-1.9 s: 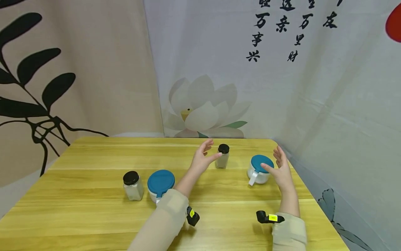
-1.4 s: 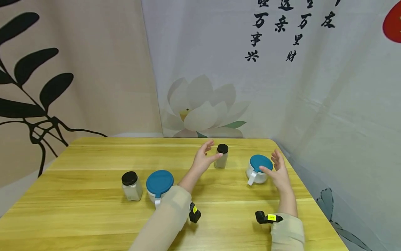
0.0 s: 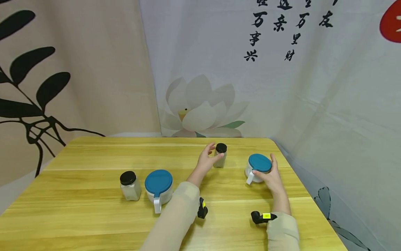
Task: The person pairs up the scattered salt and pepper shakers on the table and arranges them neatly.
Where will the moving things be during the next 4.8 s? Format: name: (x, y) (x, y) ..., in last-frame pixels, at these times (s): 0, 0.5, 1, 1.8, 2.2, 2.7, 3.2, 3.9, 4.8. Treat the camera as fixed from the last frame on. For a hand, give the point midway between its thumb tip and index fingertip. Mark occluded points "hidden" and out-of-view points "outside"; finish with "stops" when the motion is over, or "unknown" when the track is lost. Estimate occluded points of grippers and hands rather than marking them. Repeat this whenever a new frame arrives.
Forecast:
left hand: (215, 147) (217, 146) (219, 145) (219, 146) (219, 147) (220, 148) (221, 149) (223, 152) (222, 154)

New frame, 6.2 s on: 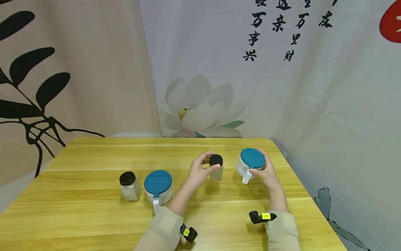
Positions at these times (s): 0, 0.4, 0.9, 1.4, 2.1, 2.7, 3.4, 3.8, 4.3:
small glass shaker with black lid: (216, 167) (213, 169) (210, 171) (209, 173) (207, 176) (206, 178) stops
white seasoning jar with blue lid and handle: (251, 165) (247, 166) (241, 167) (237, 171) (235, 176) (234, 178) (232, 180) (231, 181) (230, 182)
left hand: (214, 159) (211, 161) (208, 162) (208, 164) (205, 166) (204, 169) (203, 169) (204, 171) (205, 172)
right hand: (249, 159) (245, 159) (238, 161) (235, 164) (233, 169) (232, 172) (230, 174) (228, 175) (227, 176)

